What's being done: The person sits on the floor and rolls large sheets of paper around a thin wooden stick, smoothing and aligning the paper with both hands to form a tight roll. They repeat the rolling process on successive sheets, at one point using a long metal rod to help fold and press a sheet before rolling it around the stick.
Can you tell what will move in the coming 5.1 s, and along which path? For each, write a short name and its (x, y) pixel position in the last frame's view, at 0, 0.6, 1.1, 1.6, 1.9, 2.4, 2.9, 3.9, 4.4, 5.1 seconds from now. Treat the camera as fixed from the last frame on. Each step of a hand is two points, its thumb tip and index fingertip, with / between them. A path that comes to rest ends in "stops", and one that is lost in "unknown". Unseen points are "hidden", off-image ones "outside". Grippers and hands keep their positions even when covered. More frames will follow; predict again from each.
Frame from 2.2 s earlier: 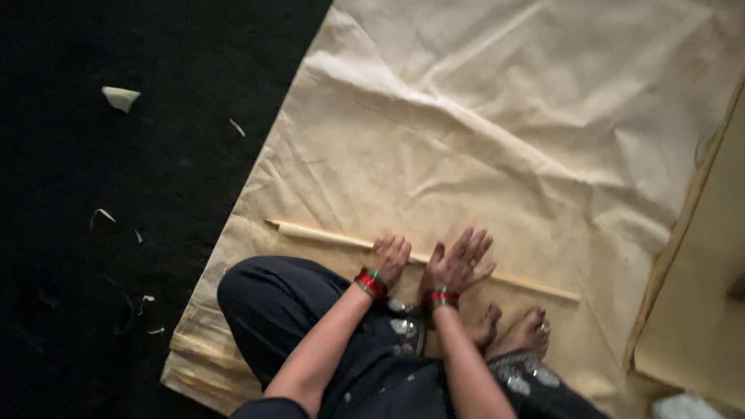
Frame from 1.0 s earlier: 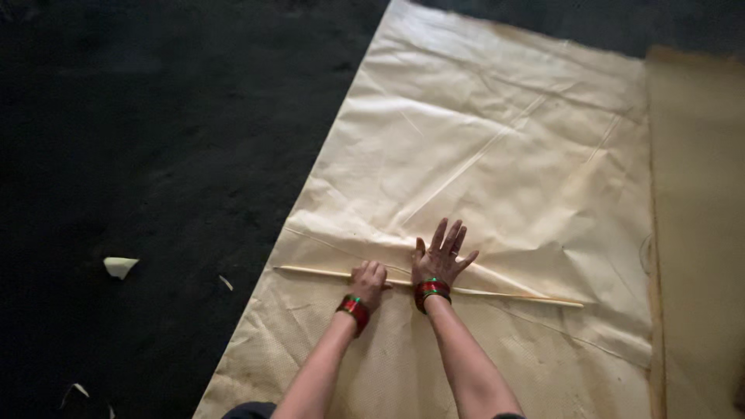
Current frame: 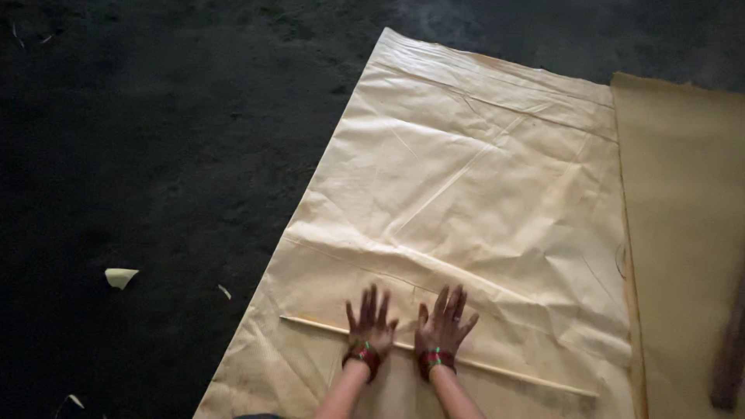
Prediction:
brown paper roll on a thin rod: (428, 354) (434, 312) (408, 369) (409, 336) (411, 310) (406, 285) (412, 390) (416, 370) (417, 366) (422, 401)
left hand: (398, 317)/(385, 287) (407, 308)/(403, 290) (371, 355)/(368, 347) (386, 306)/(375, 272) (382, 274)/(369, 245) (399, 288)/(389, 273) (406, 389)/(393, 377) (390, 363)/(400, 355) (394, 362)/(398, 355) (412, 403)/(413, 390)
right hand: (421, 305)/(448, 283) (426, 273)/(451, 249) (436, 353)/(463, 333) (416, 317)/(442, 294) (419, 277)/(448, 257) (410, 238)/(444, 216) (525, 394)/(537, 350) (507, 362)/(523, 345) (480, 393)/(476, 385) outside/(512, 402)

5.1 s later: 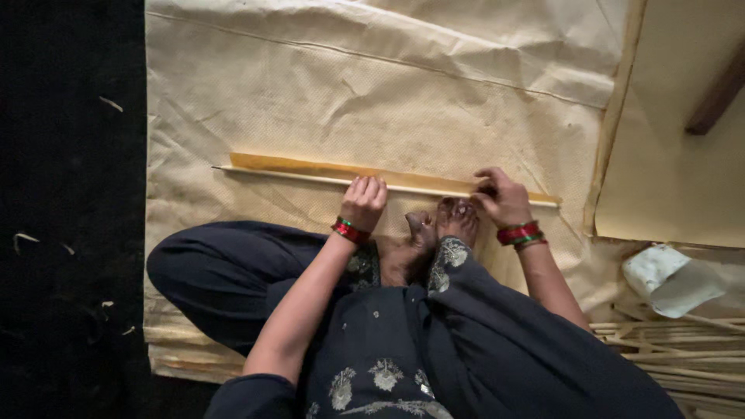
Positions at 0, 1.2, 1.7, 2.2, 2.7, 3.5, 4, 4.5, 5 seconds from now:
brown paper roll on a thin rod: (390, 187) (366, 197) (395, 185) (421, 171) (415, 168) (419, 167) (412, 163) (405, 169) (400, 171)
left hand: (380, 191)/(380, 179) (268, 187)/(256, 167) (302, 161)/(297, 142) (321, 138)/(324, 135) (306, 128)/(312, 123) (315, 135)/(320, 134) (320, 133)/(312, 122) (314, 137)/(303, 125) (305, 135)/(297, 120)
right hand: (475, 192)/(478, 174) (632, 269)/(652, 267) (675, 208)/(666, 176) (351, 123)/(308, 124) (347, 114)/(314, 125) (326, 111)/(297, 116) (385, 129)/(352, 137) (398, 135)/(366, 142) (424, 144)/(387, 149)

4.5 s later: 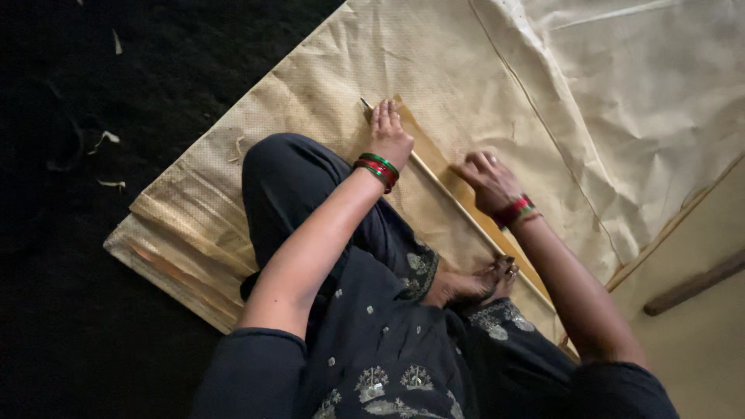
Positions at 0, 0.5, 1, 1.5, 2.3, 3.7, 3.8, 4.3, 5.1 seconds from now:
brown paper roll on a thin rod: (459, 207) (453, 205) (421, 199) (391, 194) (431, 215) (429, 200) (427, 198) (421, 195) (417, 197)
left hand: (404, 126)/(400, 109) (401, 120)/(401, 101) (365, 127)/(367, 106) (325, 117)/(326, 89) (355, 126)/(361, 104) (397, 161)/(403, 145) (397, 161)/(403, 145) (408, 193)/(416, 181) (417, 212)/(432, 200)
right hand: (477, 179)/(449, 166) (484, 199)/(456, 182) (592, 364)/(603, 359) (522, 364)/(536, 370) (574, 345)/(582, 319) (463, 200)/(445, 187) (475, 218)/(457, 205) (471, 216)/(451, 209) (516, 272)/(494, 260)

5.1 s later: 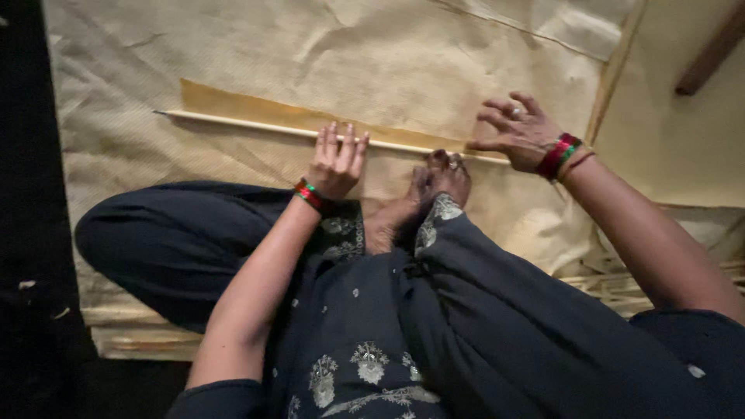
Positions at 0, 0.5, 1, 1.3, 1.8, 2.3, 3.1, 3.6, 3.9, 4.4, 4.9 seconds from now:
left hand: (357, 152)/(364, 131) (345, 154)/(352, 132) (336, 152)/(345, 131) (327, 153)/(339, 132) (322, 157)/(334, 136) (329, 155)/(339, 134) (339, 160)/(348, 138) (341, 160)/(350, 139) (344, 160)/(352, 138) (349, 159)/(355, 137) (352, 157)/(359, 135)
right hand: (502, 143)/(470, 146) (518, 151)/(481, 151) (543, 158)/(505, 153) (609, 200)/(625, 191) (579, 228)/(601, 218) (553, 219)/(560, 208) (499, 197)/(521, 165) (509, 199)/(533, 169) (486, 197)/(506, 164) (462, 182)/(457, 147) (508, 167)/(484, 153)

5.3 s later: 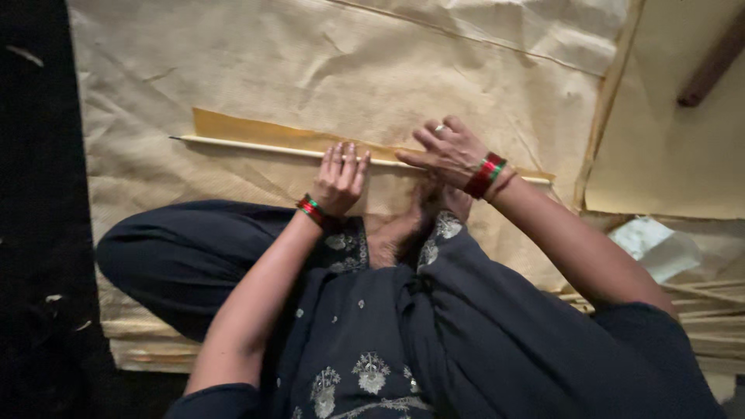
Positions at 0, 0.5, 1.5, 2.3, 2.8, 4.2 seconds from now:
brown paper roll on a thin rod: (368, 161) (374, 161) (367, 171) (387, 128) (389, 85) (345, 127)
left hand: (359, 171)/(365, 149) (363, 168)/(368, 149) (337, 163)/(326, 133) (319, 78)/(283, 42) (312, 39)/outside (293, 64)/(254, 27)
right hand: (427, 166)/(407, 152) (426, 163)/(402, 148) (465, 172)/(504, 145) (445, 83)/(486, 52) (430, 43)/(466, 13) (458, 76)/(494, 48)

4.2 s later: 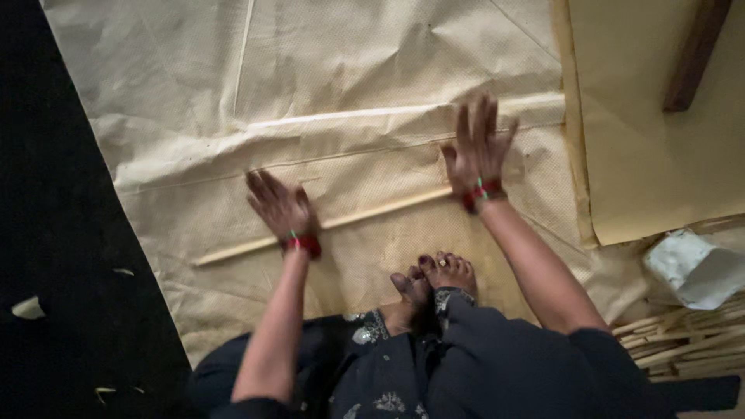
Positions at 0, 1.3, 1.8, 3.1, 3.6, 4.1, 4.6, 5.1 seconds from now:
brown paper roll on a thin rod: (355, 216) (346, 200) (365, 250) (371, 233) (378, 232) (374, 218) (374, 212) (363, 219)
left hand: (298, 182)/(261, 168) (260, 183)/(240, 175) (297, 258)/(261, 246) (284, 223)/(248, 208) (302, 237)/(267, 219) (259, 211)/(226, 193) (270, 206)/(237, 186) (362, 201)/(337, 177)
right hand: (440, 135)/(464, 100) (409, 148)/(436, 103) (430, 230)/(451, 193) (447, 181)/(478, 142) (451, 211)/(487, 165) (461, 190)/(491, 153) (453, 200)/(486, 155) (442, 213)/(466, 175)

